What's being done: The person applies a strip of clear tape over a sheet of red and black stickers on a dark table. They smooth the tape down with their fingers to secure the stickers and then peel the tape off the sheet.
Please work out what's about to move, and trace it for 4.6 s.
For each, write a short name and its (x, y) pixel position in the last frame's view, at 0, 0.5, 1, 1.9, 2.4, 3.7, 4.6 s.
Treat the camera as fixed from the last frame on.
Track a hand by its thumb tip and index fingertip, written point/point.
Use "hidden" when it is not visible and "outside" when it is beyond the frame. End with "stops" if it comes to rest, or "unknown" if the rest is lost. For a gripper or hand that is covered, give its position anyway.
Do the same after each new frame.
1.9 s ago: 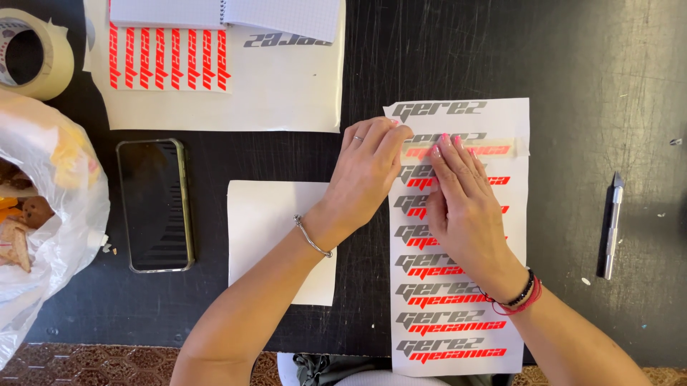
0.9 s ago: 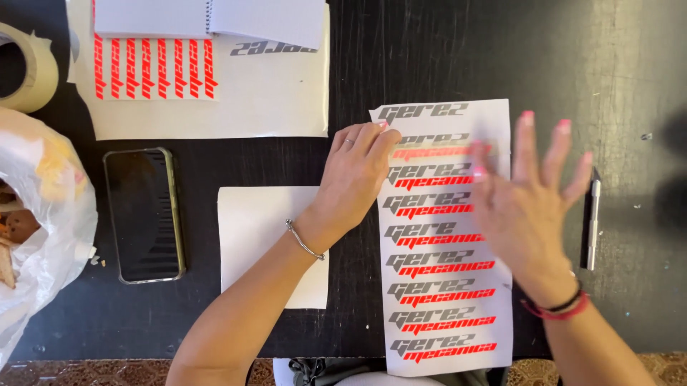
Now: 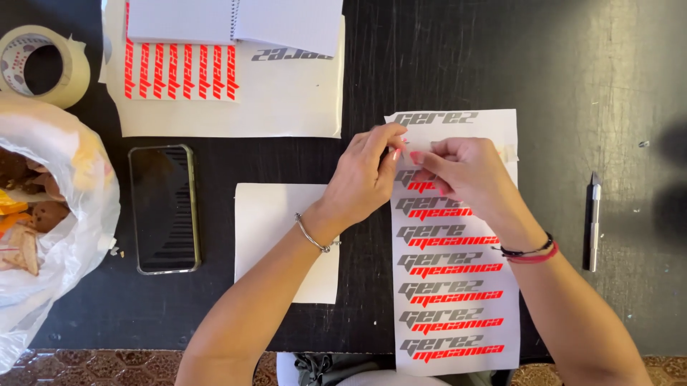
long sheet of gray and red stickers: (456, 242) (457, 239) (458, 238) (460, 235) (461, 234) (467, 232) (470, 228)
left hand: (394, 150)/(406, 133) (398, 170)/(410, 160) (407, 177)/(411, 156) (418, 186)/(416, 155) (421, 190)/(423, 154) (422, 199)/(423, 156) (423, 199)/(437, 153)
right hand: (414, 156)/(422, 167) (422, 160)/(427, 167) (420, 155)/(433, 171) (439, 159)/(448, 179) (443, 165)/(454, 183) (456, 163)/(477, 186) (458, 160)/(473, 175)

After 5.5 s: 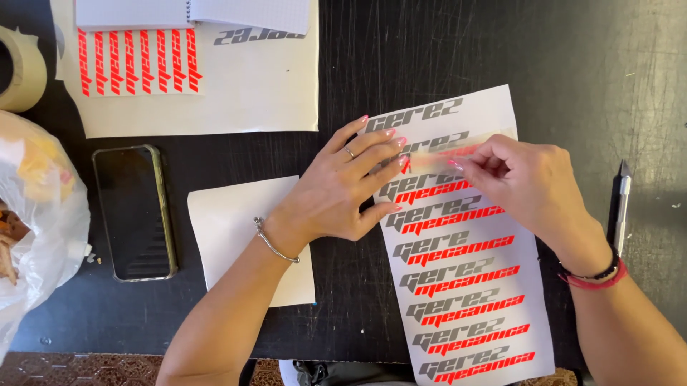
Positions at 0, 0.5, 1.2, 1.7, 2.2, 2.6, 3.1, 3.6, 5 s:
left hand: (405, 208)/(402, 166) (412, 215)/(417, 159) (410, 213)/(414, 150) (416, 218)/(430, 157) (413, 226)/(424, 166) (408, 219)/(423, 167) (410, 221)/(426, 165) (407, 219)/(415, 167) (407, 220)/(415, 163)
right hand: (464, 164)/(477, 170) (465, 162)/(482, 175) (481, 158)/(497, 171) (477, 157)/(488, 163) (467, 165)/(482, 168) (480, 155)/(497, 163) (479, 154)/(497, 161) (474, 151)/(489, 151) (490, 152)/(507, 157)

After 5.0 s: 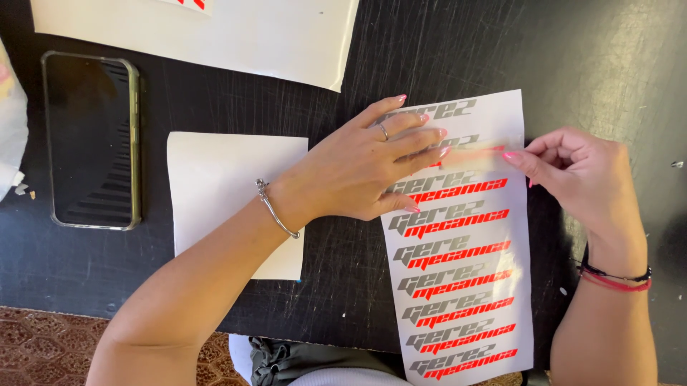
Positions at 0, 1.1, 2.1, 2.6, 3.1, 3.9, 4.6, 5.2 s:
strip of translucent tape: (478, 157) (482, 159) (487, 158) (489, 157) (486, 150) (494, 152) (485, 153) (494, 155)
long sheet of gray and red stickers: (457, 238) (453, 239) (451, 239) (451, 239) (425, 232) (425, 232) (413, 234) (412, 233)
left hand: (419, 209)/(441, 152) (415, 203)/(460, 148) (418, 209)/(445, 159) (433, 218)/(457, 148) (413, 183)/(451, 147) (415, 188)/(458, 139) (426, 200)/(446, 140) (431, 196)/(451, 144)
right hand: (510, 156)/(524, 164) (519, 155)/(532, 164) (533, 156)/(546, 168) (528, 157)/(542, 168) (526, 151)/(535, 166) (535, 159)/(545, 172) (529, 159)/(538, 173) (535, 162)/(549, 181)

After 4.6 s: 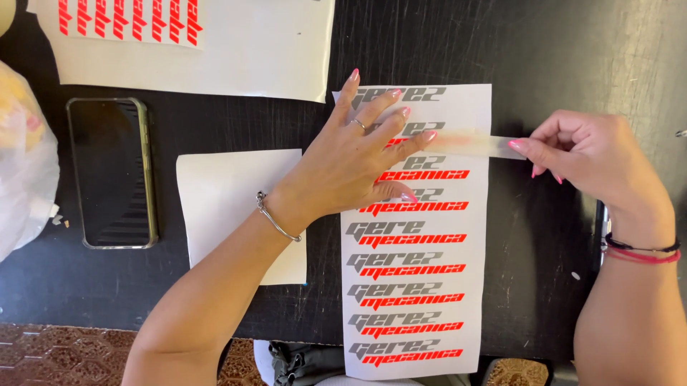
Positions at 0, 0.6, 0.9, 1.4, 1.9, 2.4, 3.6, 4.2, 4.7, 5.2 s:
strip of translucent tape: (476, 144) (484, 145) (477, 144) (478, 141) (477, 144) (477, 144) (484, 147) (487, 150) (487, 151) (495, 150)
square of white backing paper: (244, 218) (244, 218) (244, 218) (244, 218) (191, 183) (168, 154) outside stops
left hand: (417, 195)/(429, 136) (421, 190)/(434, 139) (419, 192)/(439, 111) (206, 17)/outside (203, 136)/(160, 90) (181, 195)/(162, 139) (434, 192)/(444, 133) (429, 185)/(443, 139) (425, 179)/(447, 119) (433, 189)/(449, 137)
right hand: (519, 145)/(530, 158) (525, 147)/(542, 165) (523, 146)/(540, 164) (519, 147)/(542, 166) (520, 149)/(540, 166) (519, 148)/(535, 165) (520, 151)/(539, 168) (533, 152)/(551, 170) (537, 154)/(555, 171) (541, 153)/(558, 171)

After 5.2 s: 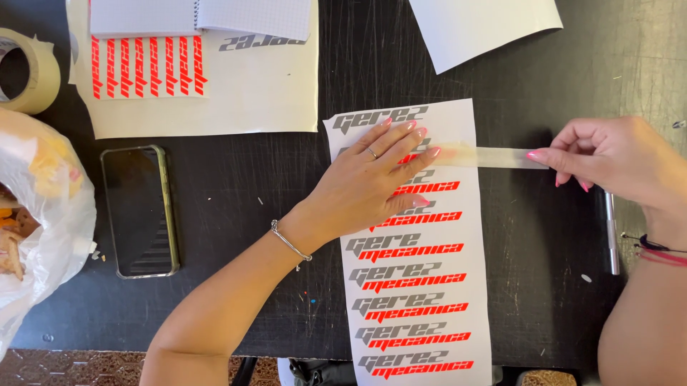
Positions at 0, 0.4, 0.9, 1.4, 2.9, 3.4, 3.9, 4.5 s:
strip of translucent tape: (488, 157) (493, 156) (497, 155) (493, 155) (513, 155) (561, 166) (662, 189) (351, 231)
long sheet of gray and red stickers: (412, 243) (413, 243) (413, 243) (393, 243) (394, 242) (395, 244) (396, 251) (396, 251)
left hand: (426, 200)/(435, 150) (428, 199)/(436, 152) (430, 199)/(439, 134) (429, 199)/(436, 150) (431, 196)/(437, 152) (428, 193)/(438, 130) (424, 187)/(428, 159) (342, 240)/(342, 219)
right hand: (534, 155)/(554, 172) (545, 151)/(564, 169) (554, 150)/(571, 168) (542, 152)/(564, 171) (580, 151)/(597, 163) unknown

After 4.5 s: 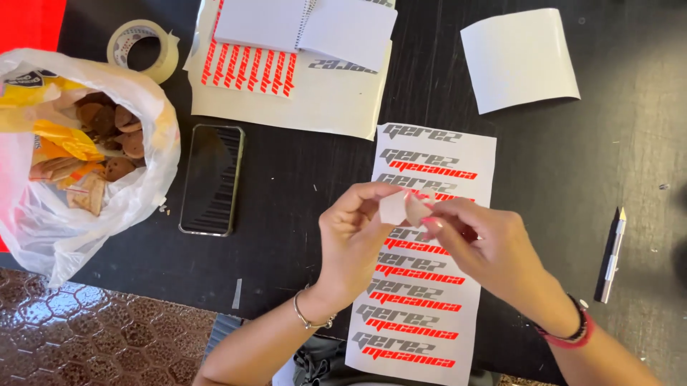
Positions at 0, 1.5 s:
strip of translucent tape: (403, 208) (254, 75)
left hand: (401, 207)/(402, 192) (208, 71)/(206, 72)
right hand: (434, 224)/(425, 219) (291, 88)/(306, 89)

